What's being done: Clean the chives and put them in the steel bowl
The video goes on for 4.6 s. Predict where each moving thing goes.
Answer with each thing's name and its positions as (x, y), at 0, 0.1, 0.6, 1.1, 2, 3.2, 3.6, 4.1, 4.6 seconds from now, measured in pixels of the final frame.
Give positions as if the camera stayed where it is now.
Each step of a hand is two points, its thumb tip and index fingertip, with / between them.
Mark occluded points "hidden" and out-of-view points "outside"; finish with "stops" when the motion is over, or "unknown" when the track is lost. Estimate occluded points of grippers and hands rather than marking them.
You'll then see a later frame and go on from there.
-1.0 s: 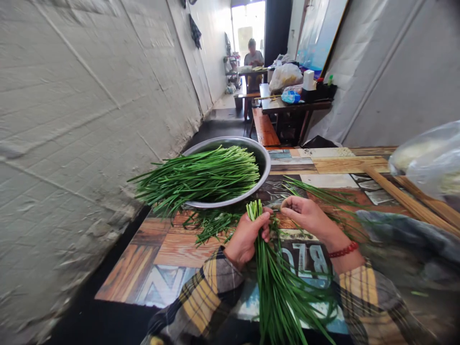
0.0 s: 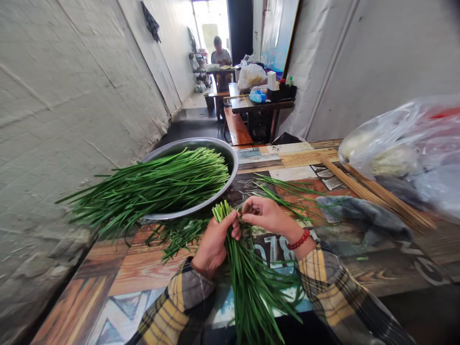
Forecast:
right hand: (243, 216)/(243, 213) (255, 200)/(253, 200) (268, 198)/(268, 200) (246, 213)/(246, 210) (242, 221)/(247, 230) (271, 187)/(269, 190) (271, 196)/(271, 198) (254, 213)/(255, 218) (250, 217)/(251, 221)

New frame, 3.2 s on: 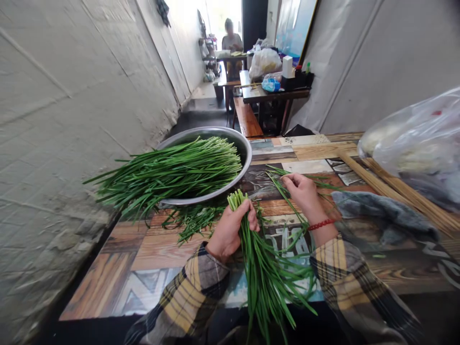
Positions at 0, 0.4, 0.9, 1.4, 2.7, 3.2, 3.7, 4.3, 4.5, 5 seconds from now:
left hand: (252, 199)/(251, 213) (255, 203)/(249, 212) (249, 200)/(248, 200) (252, 203)/(245, 208) (250, 205)/(245, 216) (252, 202)/(248, 206) (249, 200)/(251, 209) (252, 202)/(246, 214) stops
right hand: (284, 178)/(281, 182) (282, 188)/(282, 190) (266, 203)/(267, 208) (263, 206)/(262, 211) (256, 207)/(257, 213) (257, 203)/(259, 211) (285, 181)/(280, 180) (277, 190)/(276, 185) (278, 192)/(272, 192) (278, 189)/(274, 187)

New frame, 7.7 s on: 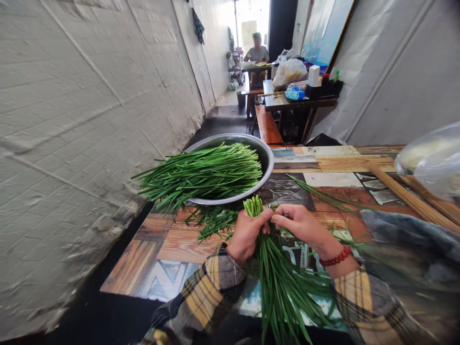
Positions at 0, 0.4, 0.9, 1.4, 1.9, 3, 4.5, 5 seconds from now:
left hand: (275, 209)/(269, 216) (274, 209)/(272, 216) (269, 206)/(268, 206) (281, 213)/(274, 215) (273, 207)/(274, 218) (272, 208)/(268, 211) (275, 211)/(272, 224) (273, 207)/(267, 220)
right hand: (271, 216)/(278, 227) (274, 213)/(274, 224) (277, 208)/(275, 215) (275, 209)/(266, 209) (311, 194)/(312, 183) (274, 217)/(273, 222) (273, 219)/(270, 231) (275, 215)/(273, 227)

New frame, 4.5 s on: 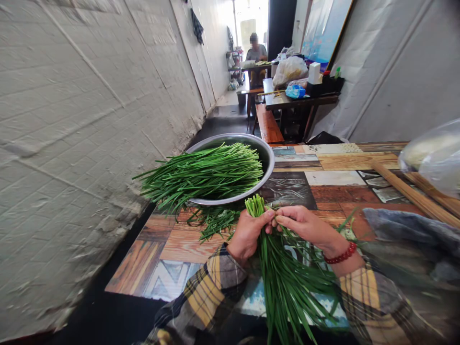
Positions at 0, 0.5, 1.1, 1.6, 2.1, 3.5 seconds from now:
bunch of green chives: (278, 265) (278, 264) (278, 264) (280, 269) (278, 283) outside
left hand: (276, 210)/(273, 223) (273, 207)/(269, 220) (280, 213)/(279, 213) (283, 218)/(283, 227) (287, 226)/(285, 240) (289, 206)/(297, 196)
right hand: (274, 219)/(272, 231) (276, 214)/(275, 227) (274, 212)/(274, 226) (295, 196)/(279, 184) (263, 213)/(249, 201) unknown

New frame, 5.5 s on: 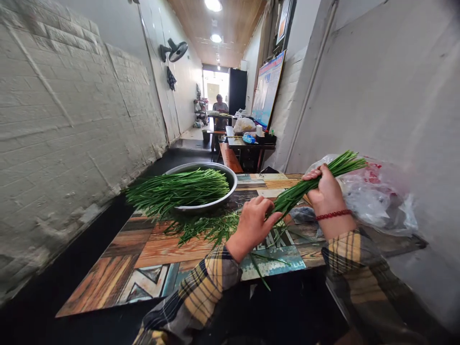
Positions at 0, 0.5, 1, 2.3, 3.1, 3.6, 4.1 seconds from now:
bunch of green chives: (310, 183) (305, 187) (300, 187) (292, 193) (286, 189) (284, 189) (282, 188)
left hand: (278, 211)/(273, 215) (267, 211)/(264, 212) (248, 204)/(249, 213) (254, 210)/(256, 222) (241, 211)/(242, 214) (254, 214)/(254, 222) (247, 216)/(246, 224)
right hand: (316, 165)/(323, 172) (312, 166)/(319, 173) (314, 163)/(318, 170) (302, 165)/(304, 170) (294, 166)/(297, 173) (287, 169)/(290, 174) (285, 165)/(290, 175)

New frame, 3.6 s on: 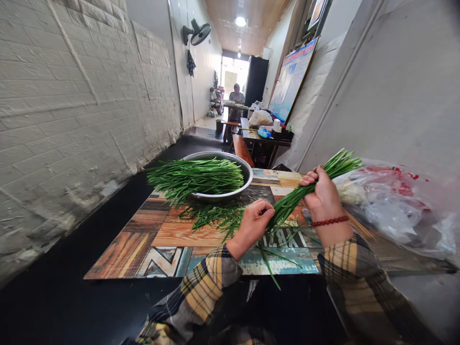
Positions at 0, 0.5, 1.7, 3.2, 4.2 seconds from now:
left hand: (274, 210)/(273, 218) (265, 211)/(264, 218) (277, 226)/(275, 228) (255, 216)/(250, 231) (277, 232)/(267, 199)
right hand: (313, 167)/(317, 173) (313, 163)/(317, 173) (326, 169)/(331, 175) (314, 173)/(318, 180) (323, 174)/(327, 181)

